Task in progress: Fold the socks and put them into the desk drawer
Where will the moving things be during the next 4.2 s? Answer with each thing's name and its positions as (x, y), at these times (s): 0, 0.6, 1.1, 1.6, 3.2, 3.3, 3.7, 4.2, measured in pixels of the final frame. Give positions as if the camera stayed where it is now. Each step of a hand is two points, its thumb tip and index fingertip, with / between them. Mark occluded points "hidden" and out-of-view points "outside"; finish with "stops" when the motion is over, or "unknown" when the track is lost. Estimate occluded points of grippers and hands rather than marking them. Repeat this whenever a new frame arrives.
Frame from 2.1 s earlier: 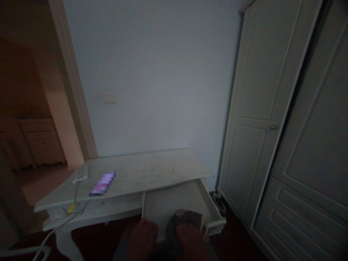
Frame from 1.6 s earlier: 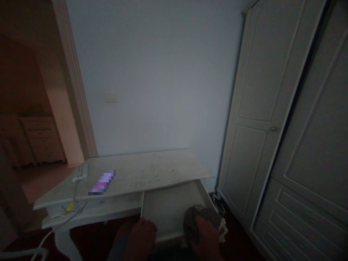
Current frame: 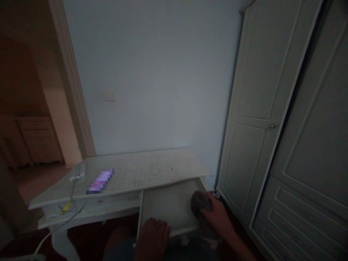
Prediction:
grey patterned cloth: (203, 209) (205, 219) (204, 222) (197, 225) hidden (203, 185) (207, 184) (201, 187)
left hand: (163, 227)/(166, 227) (170, 236)/(165, 228) (170, 237)/(165, 228) (167, 238)/(166, 224) (165, 240)/(164, 229) stops
right hand: (202, 210)/(201, 199) (218, 245)/(206, 218) (200, 230)/(195, 210) (172, 251)/(176, 226) unknown

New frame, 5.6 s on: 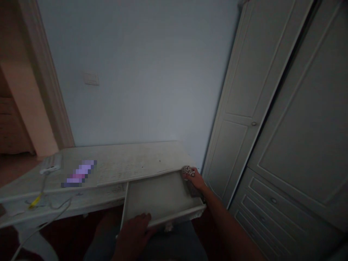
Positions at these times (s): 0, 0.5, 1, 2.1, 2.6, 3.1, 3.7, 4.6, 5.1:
grey patterned cloth: (190, 177) hidden hidden (155, 225) (153, 203) (151, 193) (157, 222) (138, 199) (131, 189)
left hand: (150, 229)/(150, 218) (150, 229)/(152, 219) (149, 230)/(150, 217) (144, 233)/(156, 210) (147, 195)/(147, 198) (144, 203)/(143, 193) (164, 254)/(167, 206) unknown

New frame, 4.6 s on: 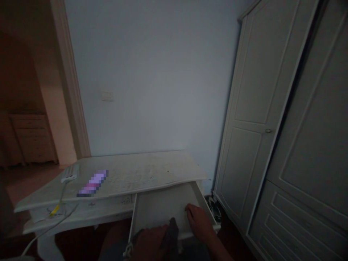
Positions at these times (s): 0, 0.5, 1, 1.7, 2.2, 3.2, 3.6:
grey patterned cloth: (147, 212) (140, 200) (140, 217) (133, 228) (162, 246) (163, 242) hidden

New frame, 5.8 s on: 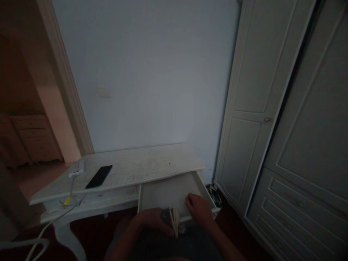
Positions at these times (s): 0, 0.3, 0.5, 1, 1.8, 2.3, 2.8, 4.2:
grey patterned cloth: (170, 220) (170, 221) (171, 222) (166, 218) (177, 219) (162, 228) (136, 206) (158, 206)
right hand: (188, 199)/(188, 203) (188, 199)/(188, 203) (188, 198)/(188, 203) (188, 198)/(189, 204) (188, 197)/(189, 203) (188, 198)/(189, 203) (188, 198)/(189, 203) (149, 225)/(152, 202)

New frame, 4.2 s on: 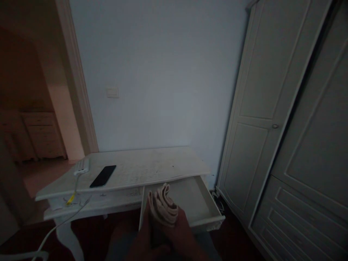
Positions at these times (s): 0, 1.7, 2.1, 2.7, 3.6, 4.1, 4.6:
grey patterned cloth: (162, 209) hidden (153, 212) (214, 200) (187, 207) (209, 200) (173, 207)
white desk drawer: (181, 204) (177, 198) (179, 197) (177, 198) (176, 195) stops
left hand: (166, 246)/(159, 202) (157, 194)/(162, 200) (154, 187)/(160, 190) (164, 211)/(164, 209) (164, 200)/(164, 205) (166, 203)/(165, 212) (170, 204)/(169, 207)

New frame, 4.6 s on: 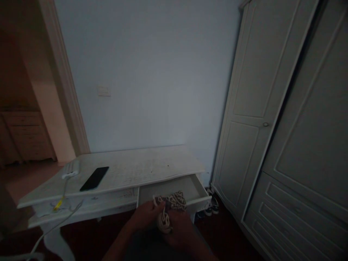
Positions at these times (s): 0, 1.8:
grey patterned cloth: (169, 207) (161, 219)
left hand: (164, 205)/(164, 208) (164, 197)/(165, 201)
right hand: (166, 233)/(163, 222) (149, 240)/(149, 222)

